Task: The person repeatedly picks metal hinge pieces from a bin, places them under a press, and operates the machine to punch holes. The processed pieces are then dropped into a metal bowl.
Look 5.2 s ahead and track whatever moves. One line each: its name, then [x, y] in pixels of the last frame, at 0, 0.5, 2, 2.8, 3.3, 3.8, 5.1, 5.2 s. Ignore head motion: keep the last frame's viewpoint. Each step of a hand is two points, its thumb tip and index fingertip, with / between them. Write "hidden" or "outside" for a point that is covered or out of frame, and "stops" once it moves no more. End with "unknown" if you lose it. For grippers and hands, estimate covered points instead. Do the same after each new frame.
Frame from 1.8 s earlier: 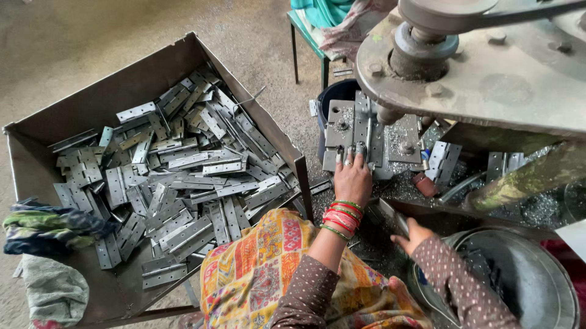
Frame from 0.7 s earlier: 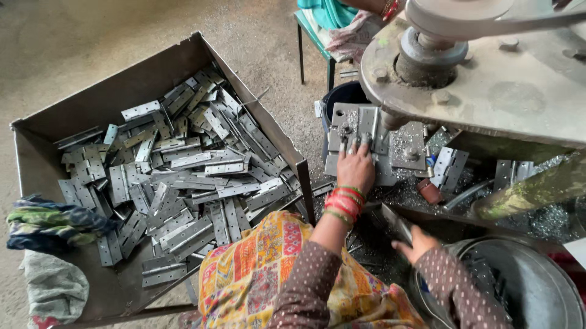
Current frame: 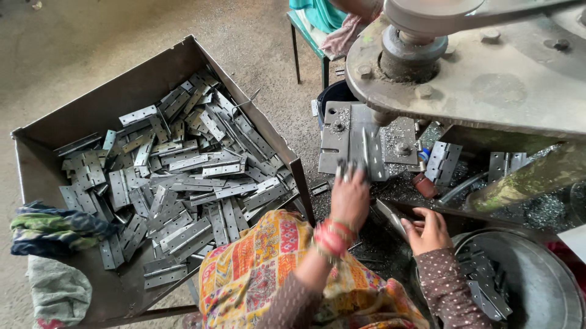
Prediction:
metal press lever handle: [392, 218] [395, 225] [391, 226] [391, 231] [388, 233] [389, 229] [404, 214] [402, 213]
steel butt hinge: [368, 154] [361, 162] [363, 153] [365, 143] [362, 134] [364, 120] stops
steel butt hinge: [235, 190] [235, 190] [235, 190] [235, 190] [235, 190] [235, 190] [227, 167] [226, 168]
left hand: [363, 188]/[361, 186] [373, 177]/[370, 166] [368, 174]/[359, 167] [360, 167]/[358, 156] [363, 160]/[361, 157] [360, 153]/[359, 150] [239, 181]/[244, 175] [236, 178]/[242, 172]
right hand: [405, 222]/[418, 212] [408, 223]/[421, 214] [387, 244]/[405, 229] [386, 248]/[402, 233] [387, 249]/[402, 239] [387, 247]/[401, 241] [415, 226]/[425, 223] [414, 227]/[424, 222]

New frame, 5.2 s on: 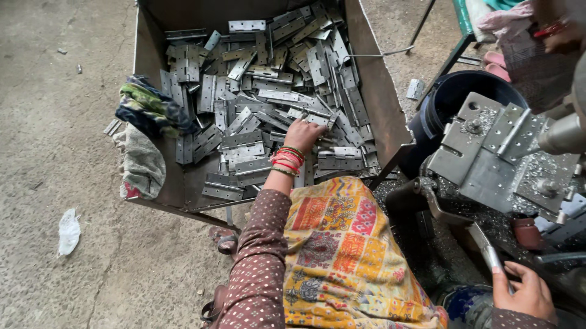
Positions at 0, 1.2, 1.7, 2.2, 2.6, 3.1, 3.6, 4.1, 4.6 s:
metal press lever handle: [487, 250] [469, 245] [458, 255] [454, 253] [463, 250] [467, 247] [468, 247] [458, 259] [490, 258]
steel butt hinge: [310, 119] [501, 181] [504, 176] [506, 157] [511, 148] [513, 147] [519, 145] [526, 132] [514, 194]
left hand: [315, 133]/[323, 130] [492, 204]/[474, 184] [479, 198]/[474, 184] [478, 183]/[476, 170] [487, 172]/[483, 168] [487, 174]/[487, 167] [488, 172]/[486, 169] [491, 160]/[487, 159] [483, 220]/[486, 203]
right hand: [496, 272]/[511, 273] [460, 269]/[485, 269] [447, 268]/[470, 263] [443, 270]/[459, 271] [453, 267]/[473, 269] [454, 269]/[473, 271] [457, 269]/[479, 271] [447, 271]/[463, 272] [511, 265]/[534, 262]

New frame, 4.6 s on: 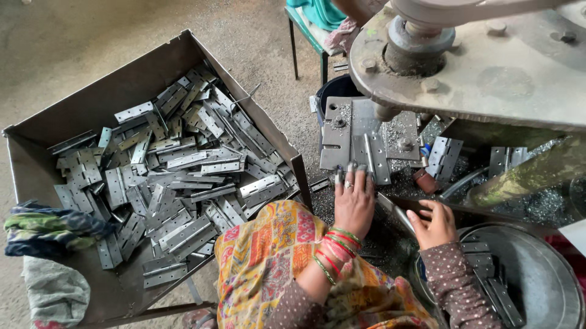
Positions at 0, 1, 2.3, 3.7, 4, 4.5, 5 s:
metal press lever handle: [396, 213] [400, 219] [398, 218] [394, 225] [399, 216] [393, 224] [394, 228]
steel butt hinge: [370, 158] [355, 159] [369, 150] [368, 136] [371, 137] [370, 124] [371, 115]
left hand: [369, 186]/[366, 173] [366, 185]/[347, 163] [361, 172]/[357, 167] [364, 163]/[362, 156] [365, 162]/[364, 160] [364, 158]/[365, 158] [366, 144]/[365, 144]
right hand: [410, 211]/[424, 200] [412, 216]/[425, 205] [399, 240]/[413, 226] [393, 242]/[408, 228] [399, 236]/[416, 225] [391, 243]/[408, 229] [394, 244]/[408, 239]

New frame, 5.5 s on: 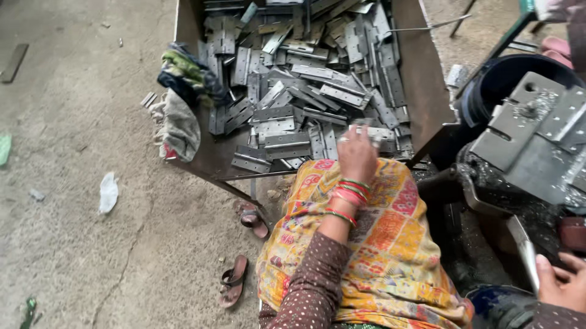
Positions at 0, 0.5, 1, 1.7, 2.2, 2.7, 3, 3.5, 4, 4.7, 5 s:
metal press lever handle: [525, 251] hidden hidden [536, 267] [523, 270] [525, 264] [510, 269] [504, 269] [509, 269] [501, 273] [531, 265]
steel butt hinge: [368, 133] [365, 139] [430, 137] [561, 187] [581, 182] [577, 184] outside [585, 167] outside outside outside
left hand: [375, 144]/[366, 125] [375, 149]/[371, 143] [412, 156]/[420, 140] [539, 221]/[540, 191] [556, 215]/[550, 204] [549, 215]/[544, 205] [554, 211]/[548, 201] [556, 193]/[553, 188] [563, 187]/[558, 183] [564, 170]/[565, 167] [550, 196]/[547, 193]

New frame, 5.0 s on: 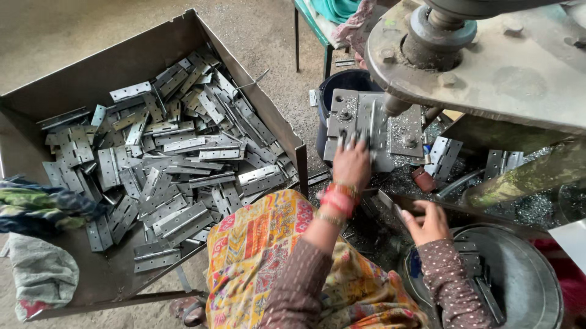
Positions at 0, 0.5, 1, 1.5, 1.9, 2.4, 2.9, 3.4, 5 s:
metal press lever handle: [394, 210] [397, 216] [398, 215] [394, 213] [388, 221] [388, 225] [388, 224] [391, 222] [373, 196]
steel butt hinge: [371, 131] [378, 173] [356, 143] [374, 148] [371, 143] [371, 135] [371, 121] [375, 114] [367, 103]
steel butt hinge: [226, 199] [226, 199] [226, 199] [226, 199] [226, 199] [226, 199] [226, 199] [226, 199] [178, 222]
left hand: [367, 161]/[365, 159] [381, 182]/[376, 171] [359, 167]/[345, 147] [373, 174]/[368, 167] [366, 171]/[363, 161] [368, 163]/[363, 156] [367, 154]/[365, 150] [368, 146]/[365, 145] [216, 206]/[193, 204]
right hand: [404, 221]/[418, 214] [410, 214]/[425, 205] [409, 217]/[422, 208] [406, 221]/[419, 210] [385, 239]/[401, 225] [387, 241]/[402, 230] [386, 238]/[399, 229] [390, 238]/[405, 233] [367, 200]/[378, 194]

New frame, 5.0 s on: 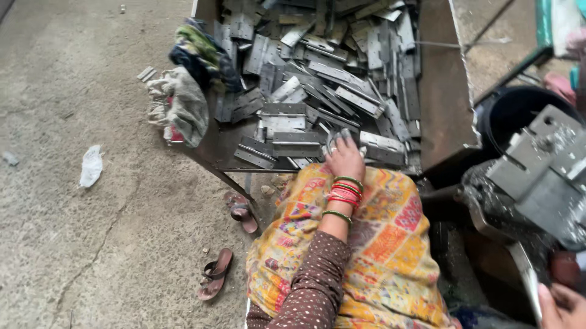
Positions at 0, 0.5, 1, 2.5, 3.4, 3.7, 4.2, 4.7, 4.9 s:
metal press lever handle: [526, 274] hidden hidden [546, 307] [506, 309] [528, 303] [514, 307] [508, 306] [537, 301]
steel butt hinge: [341, 142] [369, 133] [354, 130] outside outside outside outside outside outside
left hand: [367, 152]/[352, 135] [392, 143]/[391, 136] [374, 147]/[375, 143] [583, 258]/[585, 241] outside [582, 240]/[579, 236] outside outside [572, 250]/[572, 244]

